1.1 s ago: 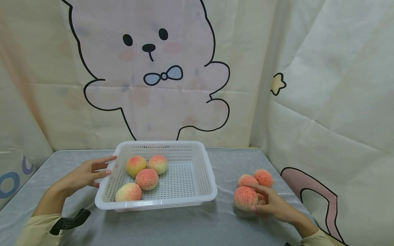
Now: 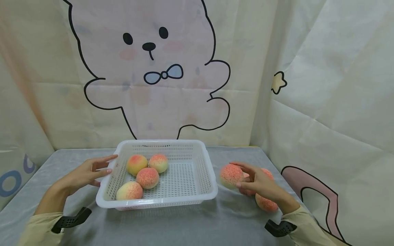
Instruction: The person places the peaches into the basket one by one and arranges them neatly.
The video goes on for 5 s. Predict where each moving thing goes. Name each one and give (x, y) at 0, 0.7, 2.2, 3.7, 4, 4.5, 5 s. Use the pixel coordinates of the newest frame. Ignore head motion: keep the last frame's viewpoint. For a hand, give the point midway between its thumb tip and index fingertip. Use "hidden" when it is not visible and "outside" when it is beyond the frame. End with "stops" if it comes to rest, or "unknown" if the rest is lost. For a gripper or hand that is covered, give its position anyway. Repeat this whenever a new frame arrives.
pink and yellow peach: (231, 176) (209, 167) (173, 175) (156, 192) stops
right hand: (236, 175) (214, 165) (175, 173) (159, 189) (158, 189) (158, 188) (166, 179)

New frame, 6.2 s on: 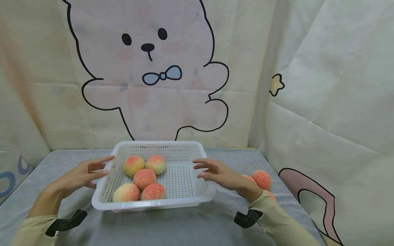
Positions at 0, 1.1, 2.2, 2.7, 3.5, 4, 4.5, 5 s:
pink-red peach: (262, 180) (262, 180) (262, 180) (262, 180) (262, 180) (262, 180) (263, 179) (264, 173)
right hand: (197, 169) (242, 162) (268, 162) (270, 170) (267, 177) (266, 178) (267, 176) (269, 170)

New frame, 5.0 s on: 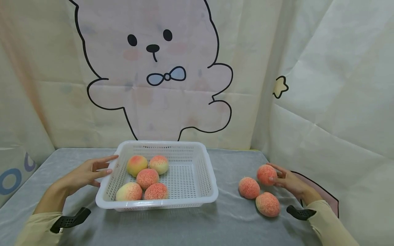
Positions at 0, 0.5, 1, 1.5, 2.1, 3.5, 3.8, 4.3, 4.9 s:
pink-red peach: (267, 175) (262, 169) (253, 164) (239, 162) (227, 159) (196, 155) (188, 155) (177, 159) (172, 167)
right hand: (272, 172) (268, 166) (259, 161) (244, 159) (232, 156) (200, 152) (191, 152) (179, 157) (173, 164)

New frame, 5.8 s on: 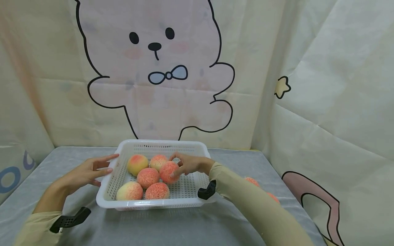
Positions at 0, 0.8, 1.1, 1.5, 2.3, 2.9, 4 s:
right hand: (171, 170) (170, 174) (170, 170) (174, 166) (196, 147) (221, 146) (251, 168)

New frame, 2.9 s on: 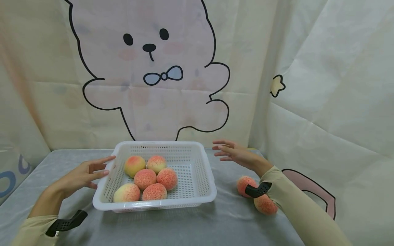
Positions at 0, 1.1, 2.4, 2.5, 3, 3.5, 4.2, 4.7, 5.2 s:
pink-red peach: (247, 187) (247, 187) (247, 187) (247, 187) (244, 179) (238, 167) (224, 155) (210, 150) (195, 148)
right hand: (217, 145) (248, 166) (250, 182) (250, 181) (248, 174) (244, 163) (230, 151) (216, 145) (201, 143)

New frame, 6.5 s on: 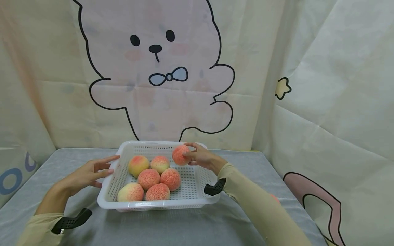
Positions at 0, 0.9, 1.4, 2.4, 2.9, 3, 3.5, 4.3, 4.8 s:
pink-red peach: (182, 155) (181, 163) (179, 165) stops
right hand: (185, 150) (182, 157) (182, 158) (192, 146) (199, 146) (201, 146) (213, 147) (230, 157) (240, 163)

